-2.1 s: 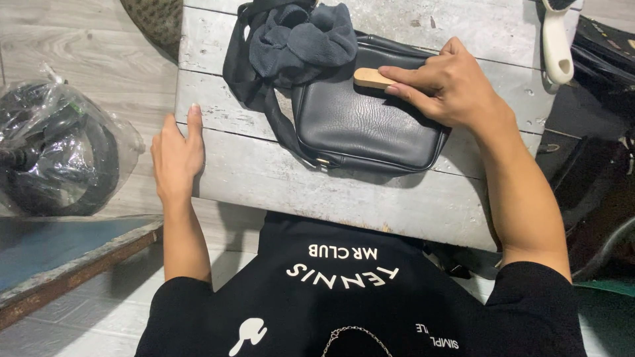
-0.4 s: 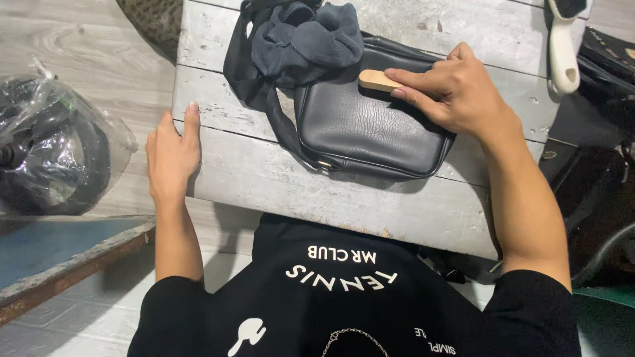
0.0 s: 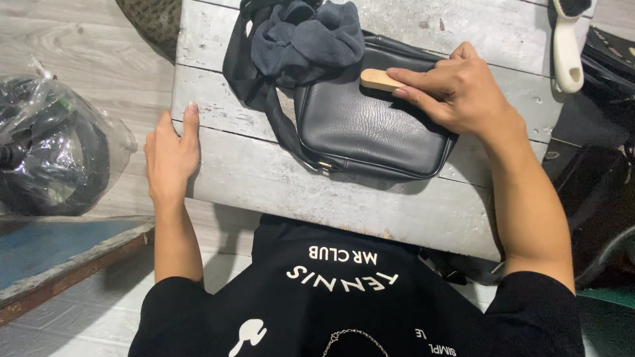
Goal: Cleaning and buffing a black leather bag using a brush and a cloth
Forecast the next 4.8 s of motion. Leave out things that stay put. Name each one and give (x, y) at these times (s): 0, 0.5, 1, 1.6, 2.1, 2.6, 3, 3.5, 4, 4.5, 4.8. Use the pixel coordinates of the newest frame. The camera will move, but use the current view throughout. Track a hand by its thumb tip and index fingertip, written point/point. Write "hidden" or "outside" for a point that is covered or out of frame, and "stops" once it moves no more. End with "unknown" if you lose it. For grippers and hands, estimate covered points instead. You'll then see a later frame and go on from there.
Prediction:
small wooden brush: (394, 83) (396, 85) (411, 53) (408, 51) (399, 54) (397, 64) (396, 69) (401, 74) (389, 115) (397, 96) (397, 96)
dark blue-grey cloth: (308, 42) (308, 42) (319, 46) (308, 39) (308, 39) (308, 39) (308, 39) (324, 36) (327, 47) (327, 42) (327, 42)
white wooden plank table: (365, 116) (365, 116) (365, 116) (369, 113) (364, 112) (362, 110) (366, 83) stops
left hand: (192, 106)/(180, 133) (270, 98)/(253, 73) (335, 76)/(342, 23) (183, 84)/(182, 123) (186, 113)/(185, 144) (190, 115)/(184, 146) (318, 100)/(311, 63) (363, 85)/(363, 70) (354, 94)/(355, 77) stops
right hand: (400, 92)/(391, 75) (402, 92)/(394, 74) (419, 61)/(420, 43) (416, 57)/(413, 42) (409, 62)/(407, 44) (406, 71)/(403, 54) (406, 78)/(404, 62) (408, 87)/(405, 70) (402, 116)/(389, 102) (403, 105)/(396, 86) (403, 105)/(395, 86)

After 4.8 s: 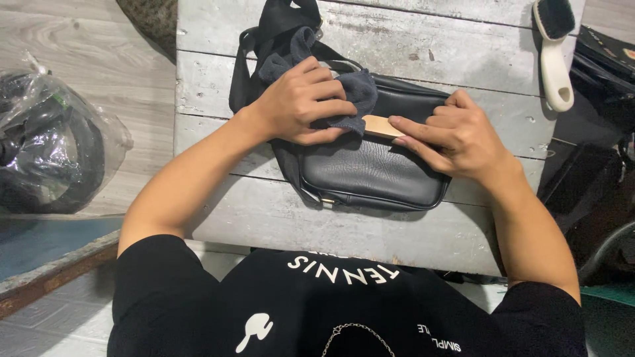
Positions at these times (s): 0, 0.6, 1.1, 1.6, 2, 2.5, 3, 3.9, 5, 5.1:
dark blue-grey cloth: (323, 81) (323, 80) (324, 79) (323, 80) (323, 79) (324, 78) (323, 78) (313, 63) stops
left hand: (348, 128)/(352, 110) (348, 127)/(351, 109) (349, 128)/(352, 108) (348, 129)/(352, 109) (348, 129)/(352, 109) (349, 129)/(352, 109) (347, 129)/(352, 109) (331, 88)/(337, 74) (345, 97)/(341, 79) (345, 96)/(341, 79)

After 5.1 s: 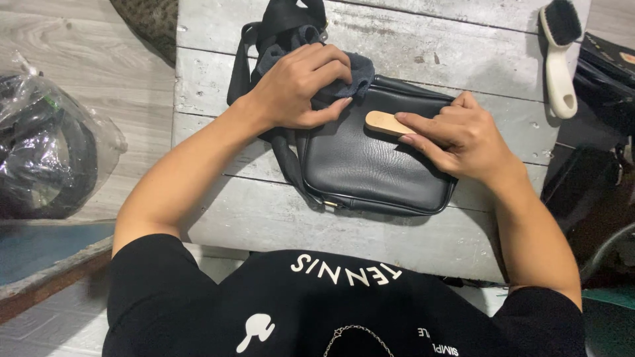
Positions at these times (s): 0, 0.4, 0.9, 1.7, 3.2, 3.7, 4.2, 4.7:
small wooden brush: (398, 127) (397, 129) (397, 129) (389, 149) (439, 85) (434, 112) (429, 113) (350, 98)
dark blue-grey cloth: (319, 67) (319, 68) (318, 68) (318, 70) (319, 60) (318, 59) (318, 59) (282, 34)
black leather bag: (379, 144) (379, 144) (379, 144) (379, 144) (391, 87) stops
left hand: (350, 100)/(345, 83) (351, 100)/(346, 83) (350, 101)/(345, 82) (349, 100)/(346, 82) (352, 94)/(344, 79) (351, 95)/(343, 78) (351, 92)/(342, 78) (301, 51)/(314, 35)
right hand: (404, 139)/(400, 120) (404, 139)/(400, 120) (404, 139)/(398, 120) (405, 158)/(396, 138) (449, 98)/(437, 96) (456, 132)/(441, 101) (453, 135)/(428, 107) (375, 102)/(346, 73)

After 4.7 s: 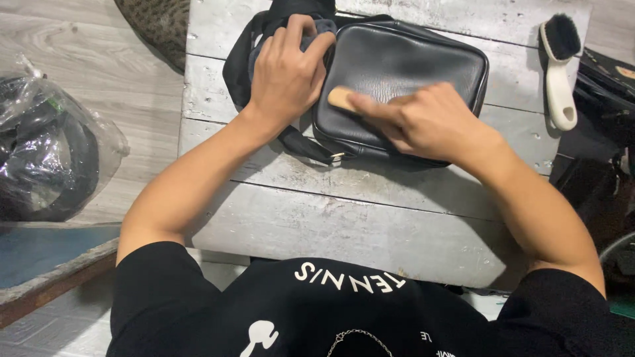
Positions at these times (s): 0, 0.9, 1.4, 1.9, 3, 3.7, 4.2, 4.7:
small wooden brush: (359, 105) (389, 89) (449, 82) (446, 73) (386, 69) (406, 125) (376, 125) (422, 142)
left hand: (313, 59)/(326, 44) (336, 61)/(330, 46) stops
right hand: (384, 110)/(356, 81) (402, 103)/(376, 77) (457, 103)/(440, 72) (470, 92)/(440, 61) (406, 83)/(382, 58) (431, 141)/(404, 117) (394, 142)/(371, 112) (446, 163)/(417, 132)

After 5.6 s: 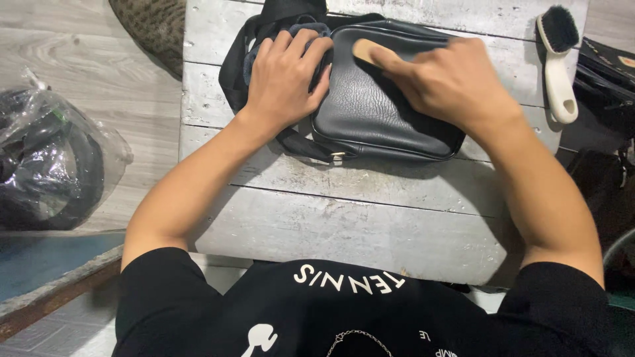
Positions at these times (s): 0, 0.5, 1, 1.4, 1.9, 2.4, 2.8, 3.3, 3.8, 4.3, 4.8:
small wooden brush: (379, 60) (466, 58) (416, 68) (402, 125) (383, 56) (404, 96) (461, 33) (455, 30) (490, 10) (476, 22) (481, 17)
dark blue-grey cloth: (288, 50) (287, 48) (289, 48) (286, 48) (288, 47) (288, 47) (309, 53) (321, 43) (385, 46) (325, 43) (416, 59)
black leather bag: (394, 92) (394, 92) (394, 92) (394, 92) (394, 92) (394, 92) (383, 90) (381, 88) (382, 88) (390, 87) (391, 86)
left hand: (328, 65)/(328, 46) (327, 64)/(325, 44) (328, 65)/(327, 44) (327, 64)/(326, 44) (329, 64)/(327, 45) (328, 65)/(326, 45) (345, 66)/(348, 48) (348, 78)/(362, 54) (445, 94)/(463, 80) (336, 75)/(351, 62) (460, 96)/(459, 96)
right hand: (393, 71)/(372, 49) (481, 79)/(464, 54) (442, 88)/(412, 58) (429, 136)/(400, 111) (400, 71)/(371, 48) (423, 112)/(399, 87) (464, 57)/(480, 22) (460, 56)/(490, 10) (485, 40)/outside (477, 40)/(491, 3) (485, 34)/(493, 2)

